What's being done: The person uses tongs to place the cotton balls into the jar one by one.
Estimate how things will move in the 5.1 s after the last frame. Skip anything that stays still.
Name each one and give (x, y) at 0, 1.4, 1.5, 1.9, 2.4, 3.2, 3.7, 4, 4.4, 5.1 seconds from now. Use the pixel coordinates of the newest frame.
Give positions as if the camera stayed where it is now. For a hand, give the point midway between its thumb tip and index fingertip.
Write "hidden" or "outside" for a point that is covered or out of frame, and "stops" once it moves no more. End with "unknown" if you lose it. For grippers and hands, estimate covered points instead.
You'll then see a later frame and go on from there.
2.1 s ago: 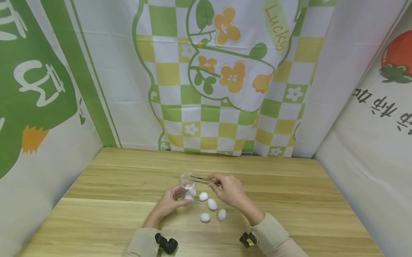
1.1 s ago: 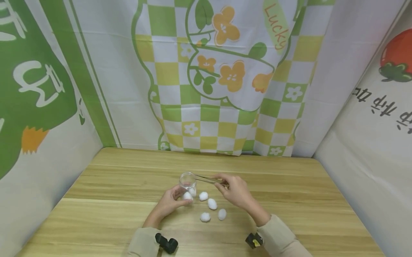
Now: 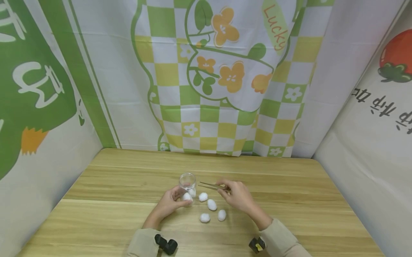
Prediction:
metal tongs: (215, 187) (217, 193) (217, 193) (217, 194) (216, 194) (216, 196) (216, 196) (216, 194) (216, 194) (218, 190)
right hand: (211, 186) (214, 193) (214, 193) (214, 194) (213, 194) (213, 195) (213, 195) (213, 194) (214, 193) (215, 190)

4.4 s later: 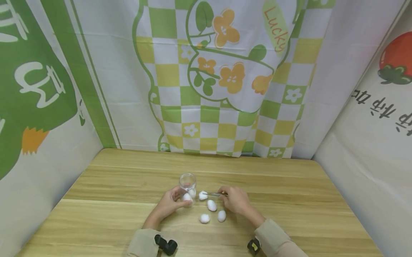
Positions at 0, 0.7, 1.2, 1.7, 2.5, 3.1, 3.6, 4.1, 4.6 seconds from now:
metal tongs: (216, 194) (218, 191) (218, 188) (217, 185) (217, 179) (212, 177) (208, 179) stops
white cotton ball: (203, 196) (204, 191) (204, 188) (203, 184) (202, 177) (197, 176) (193, 177) (190, 182) (190, 193)
right hand: (214, 194) (215, 191) (215, 188) (215, 185) (215, 179) (210, 178) (207, 179) (203, 181) (204, 181)

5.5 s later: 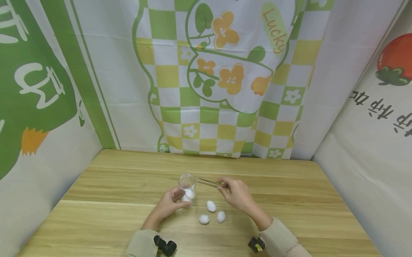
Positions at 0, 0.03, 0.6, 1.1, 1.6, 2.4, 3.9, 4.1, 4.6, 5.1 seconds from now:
metal tongs: (212, 183) (213, 183) (217, 190) (220, 193) (222, 198) (224, 203) (223, 205) (224, 204) (223, 200) (225, 194)
white cotton ball: (211, 206) (211, 206) (211, 206) (211, 206) (211, 206) (211, 206) (211, 207) (211, 204) (210, 201) (212, 193)
right hand: (211, 184) (211, 185) (215, 189) (217, 192) (220, 198) (223, 201) (222, 204) (222, 202) (222, 199) (224, 194)

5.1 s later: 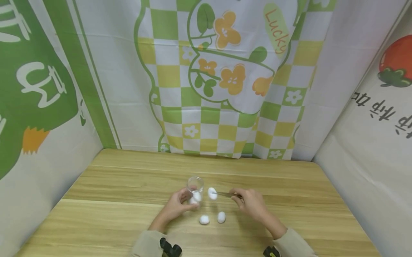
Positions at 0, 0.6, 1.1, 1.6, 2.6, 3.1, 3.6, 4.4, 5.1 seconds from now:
metal tongs: (226, 194) (226, 188) (221, 184) (216, 183) (213, 184) (218, 185) (220, 190) (221, 200) (219, 210)
white cotton ball: (212, 193) (211, 187) (207, 182) (201, 182) (193, 196) hidden hidden hidden hidden
right hand: (225, 194) (224, 189) (221, 184) (215, 184) (212, 185) (216, 185) (218, 191) (218, 199) (218, 209)

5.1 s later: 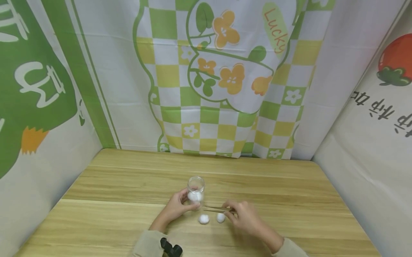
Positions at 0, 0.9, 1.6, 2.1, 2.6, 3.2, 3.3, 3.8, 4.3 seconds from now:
metal tongs: (219, 209) (218, 215) (217, 217) (216, 217) (217, 216) (218, 209) (218, 209) (219, 203) (218, 198)
white cotton ball: (204, 219) (204, 219) (203, 219) (203, 220) (203, 218) (203, 211) (203, 211) (203, 204) (203, 198)
right hand: (217, 208) (217, 214) (215, 216) (214, 215) (215, 213) (216, 209) (216, 209) (217, 202) (217, 197)

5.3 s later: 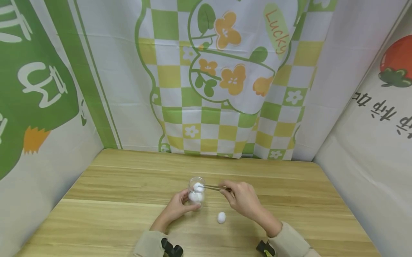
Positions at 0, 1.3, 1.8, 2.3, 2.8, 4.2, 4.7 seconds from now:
metal tongs: (214, 188) (214, 185) (215, 184) (219, 188) (223, 191) (230, 204) (234, 208)
right hand: (213, 188) (212, 186) (213, 186) (217, 188) (221, 192) (228, 203) (232, 207)

